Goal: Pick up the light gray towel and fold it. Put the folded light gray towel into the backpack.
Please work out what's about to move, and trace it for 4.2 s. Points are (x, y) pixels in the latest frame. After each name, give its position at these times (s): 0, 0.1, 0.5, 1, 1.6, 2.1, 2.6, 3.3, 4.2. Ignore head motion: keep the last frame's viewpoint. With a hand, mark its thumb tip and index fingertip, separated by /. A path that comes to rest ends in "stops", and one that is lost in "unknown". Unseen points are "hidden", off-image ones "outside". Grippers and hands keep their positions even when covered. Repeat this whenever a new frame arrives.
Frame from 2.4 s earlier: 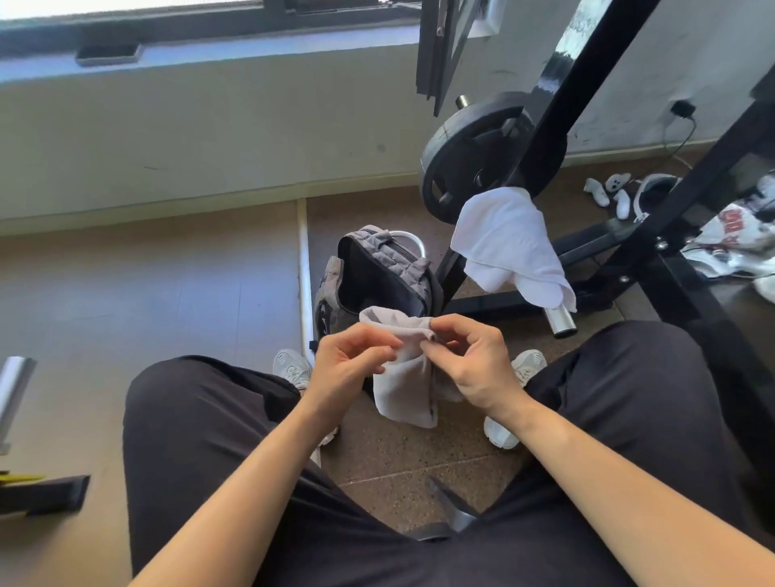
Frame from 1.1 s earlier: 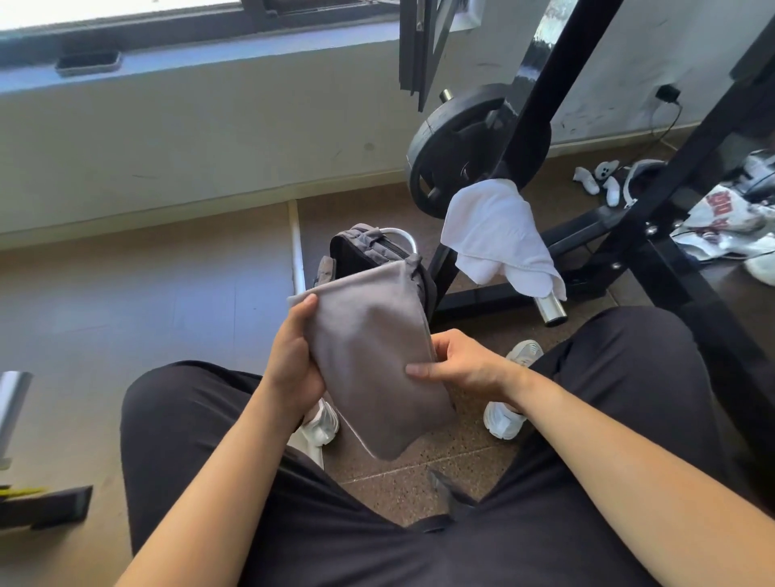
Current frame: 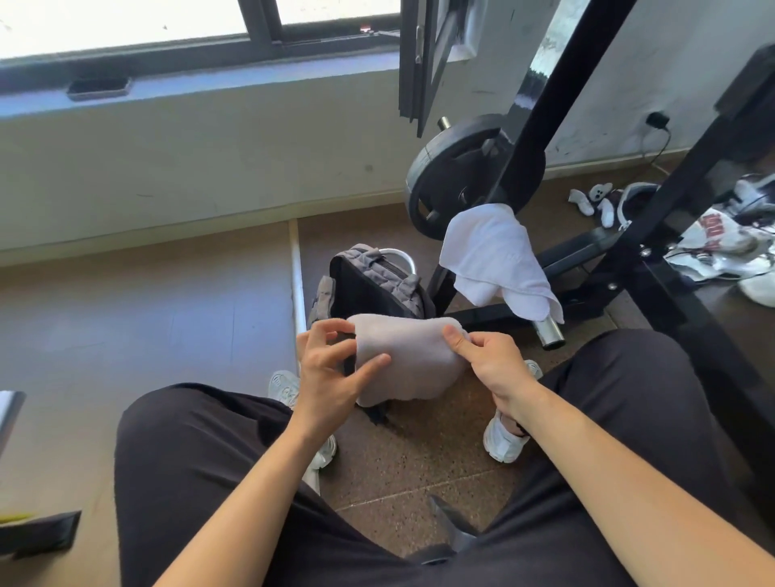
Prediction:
light gray towel: (409, 357) (409, 357) (405, 364) (398, 351) (404, 337) (406, 365) (409, 368) (411, 371) (350, 285)
gray backpack: (367, 294) (367, 294) (367, 294) (367, 294) (367, 294) (367, 294) (367, 294) (367, 294) (329, 304)
left hand: (391, 355)/(382, 358) (393, 358)/(383, 358) (388, 361)/(374, 320) (388, 361)/(349, 322) (358, 351)/(361, 316) (375, 346)/(374, 348) (383, 367)/(388, 346) (371, 347)/(374, 314) (335, 354)/(329, 314)
right hand: (442, 324)/(463, 361) (446, 318)/(454, 357) (453, 312)/(439, 322) (431, 352)/(444, 312) (446, 335)/(433, 306) (462, 365)/(437, 372) (463, 350)/(461, 353) (423, 391)/(391, 351) (351, 315)/(343, 287)

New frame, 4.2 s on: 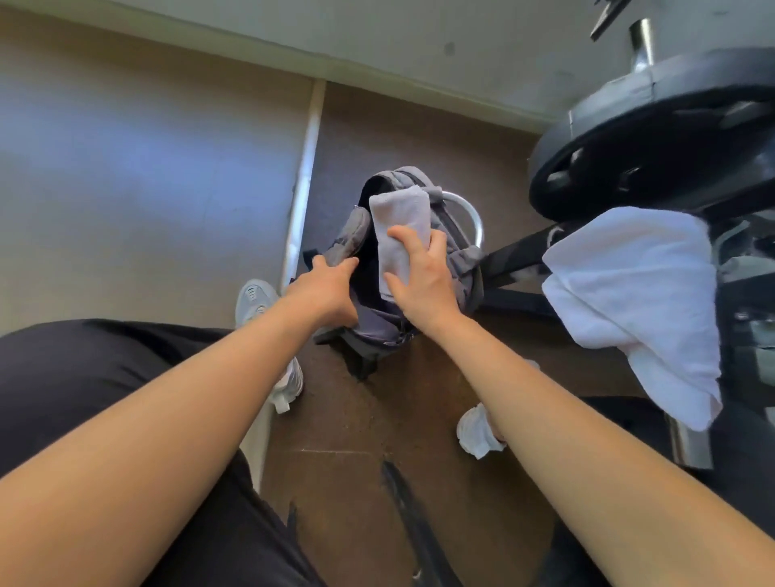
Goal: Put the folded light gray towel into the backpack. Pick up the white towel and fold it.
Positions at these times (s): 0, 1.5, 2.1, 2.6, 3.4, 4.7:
white towel: (642, 303) (642, 303) (642, 303) (697, 349) (424, 456) (579, 417)
gray backpack: (390, 284) (404, 253) (410, 272) stops
left hand: (350, 319)/(354, 257) (355, 305)/(351, 253) (468, 308)/(469, 314) (576, 378)/(577, 308) (453, 390)/(448, 383) (344, 397)/(350, 414)
right hand: (388, 276)/(390, 234) (384, 305)/(385, 278) (658, 361)/(722, 324) (698, 370)/(690, 366) (532, 458)/(539, 435) outside

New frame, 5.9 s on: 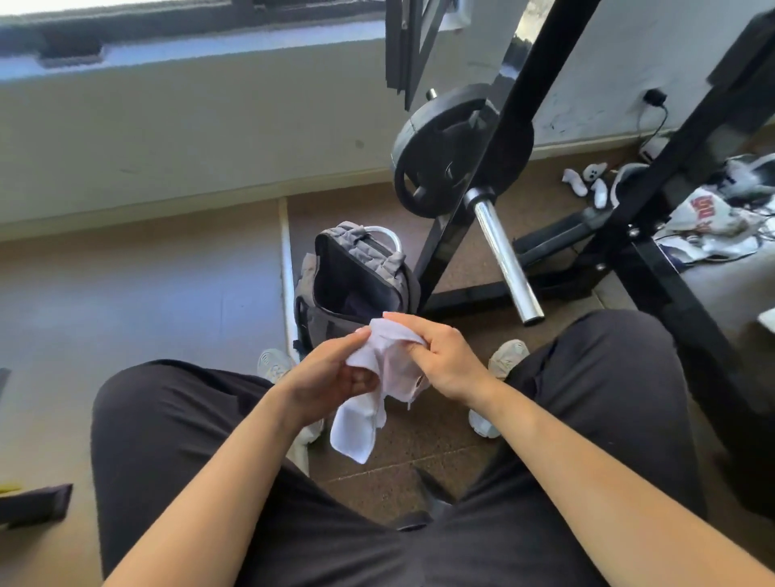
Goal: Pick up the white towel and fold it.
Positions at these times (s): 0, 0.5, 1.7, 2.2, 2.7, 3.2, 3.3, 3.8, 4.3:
white towel: (378, 381) (389, 382) (401, 371) (398, 362) (414, 359) (412, 360) (420, 355) (431, 354) (436, 339)
left hand: (375, 332)/(390, 349) (383, 336)/(396, 351) (400, 361)/(404, 342) (397, 337)/(377, 324) (391, 341)/(404, 337) (386, 345)/(400, 341) (390, 345)/(402, 344) (426, 371)/(420, 364) (407, 361)/(402, 365)
right hand: (399, 340)/(384, 318) (388, 339)/(373, 322) (429, 325)/(409, 322) (406, 325)/(398, 316) (414, 320)/(421, 319) (430, 312)/(432, 314) (429, 308)/(439, 311) (432, 304)/(438, 303) (449, 295)/(452, 290)

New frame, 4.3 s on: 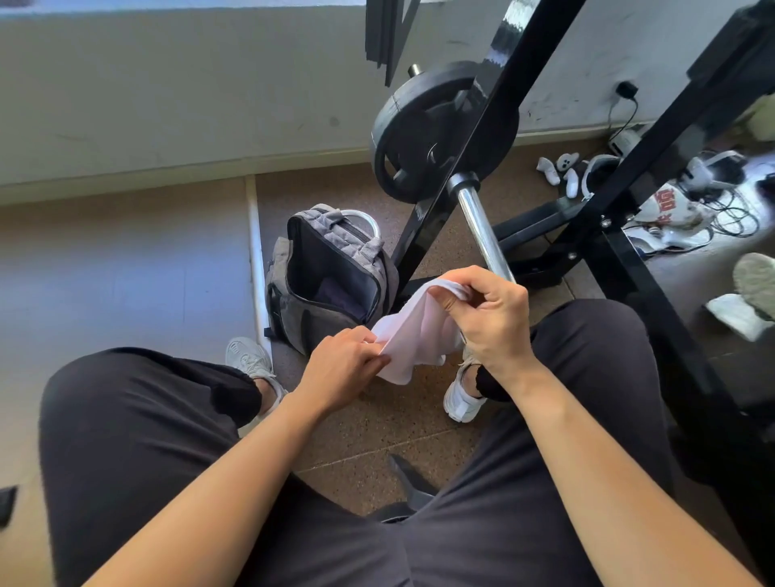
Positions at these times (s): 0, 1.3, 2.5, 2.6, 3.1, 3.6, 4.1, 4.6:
white towel: (418, 332) (349, 336) (373, 353) (374, 349) (378, 355) (383, 339) (351, 342) (336, 340)
left hand: (387, 353)/(382, 357) (267, 320)/(267, 335) (375, 337)/(374, 344) (379, 340)/(378, 344) (344, 337)/(350, 319) (350, 317)/(355, 305) (340, 291)/(345, 291) (268, 268)/(303, 271)
right hand: (435, 288)/(438, 283) (428, 332)/(431, 342) (380, 321)/(383, 328) (374, 326)/(378, 330) (394, 331)/(389, 321) (418, 309)/(414, 299) (391, 331)/(384, 307) (376, 351)/(366, 340)

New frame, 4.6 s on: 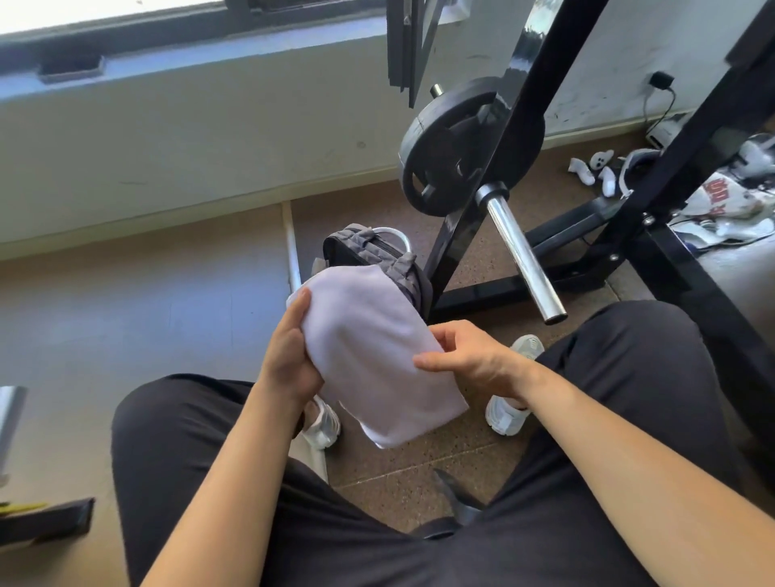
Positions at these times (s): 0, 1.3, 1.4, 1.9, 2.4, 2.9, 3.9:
white towel: (375, 353) (416, 338) (413, 337) (406, 328) (408, 329) (405, 321) (402, 337)
left hand: (309, 289)/(341, 289) (394, 332)/(386, 302) (395, 335)/(380, 299) (399, 364)/(371, 297) (396, 354)/(362, 300) (371, 323)/(369, 292) (379, 337)/(384, 317)
right hand: (414, 363)/(404, 352) (463, 284)/(444, 297) (448, 303)/(440, 293) (439, 325)/(454, 294) (432, 329)/(431, 315) (447, 317)/(432, 287) (452, 347)/(447, 357)

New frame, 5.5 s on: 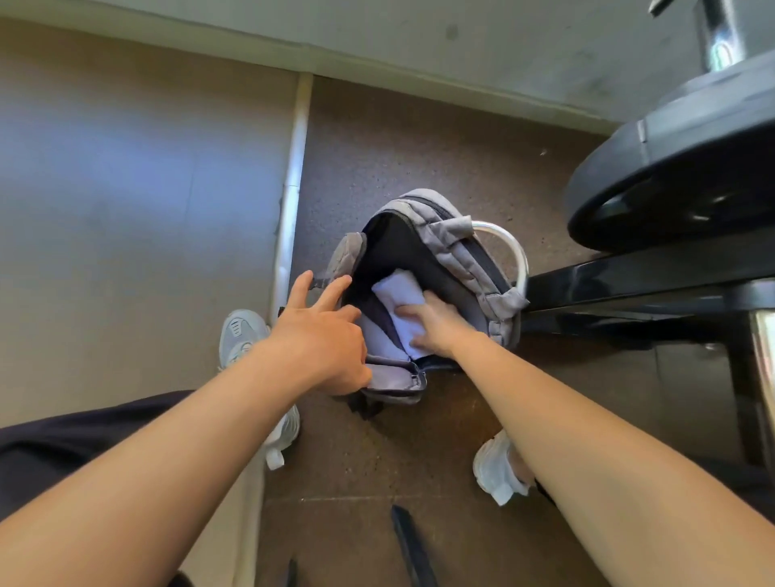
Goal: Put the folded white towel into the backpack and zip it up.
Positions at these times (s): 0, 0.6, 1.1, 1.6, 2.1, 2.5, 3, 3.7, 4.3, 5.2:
white towel: (402, 309) (395, 297) (393, 301) (392, 307) (386, 305) (380, 315) (392, 318) hidden hidden hidden
gray backpack: (414, 299) (427, 292) (425, 284) (427, 286) (420, 285) (413, 284) (408, 293) (378, 333) (395, 338) (413, 380)
left hand: (368, 356)/(361, 356) (382, 352)/(371, 349) (370, 369)/(355, 354) (375, 374)/(354, 358) (376, 370)/(352, 356) (358, 376)/(355, 356) (365, 323)/(362, 262) (336, 275)/(337, 253) (369, 247)/(375, 260) (406, 299)/(403, 294)
right hand: (414, 340)/(396, 310) (382, 343)/(383, 288) (356, 324)/(363, 311) (372, 357)/(363, 302) (365, 335)/(364, 291) (366, 310)/(365, 289) (419, 240)/(444, 217) (373, 335)/(392, 281) (420, 371)/(434, 324) (454, 412)/(471, 377)

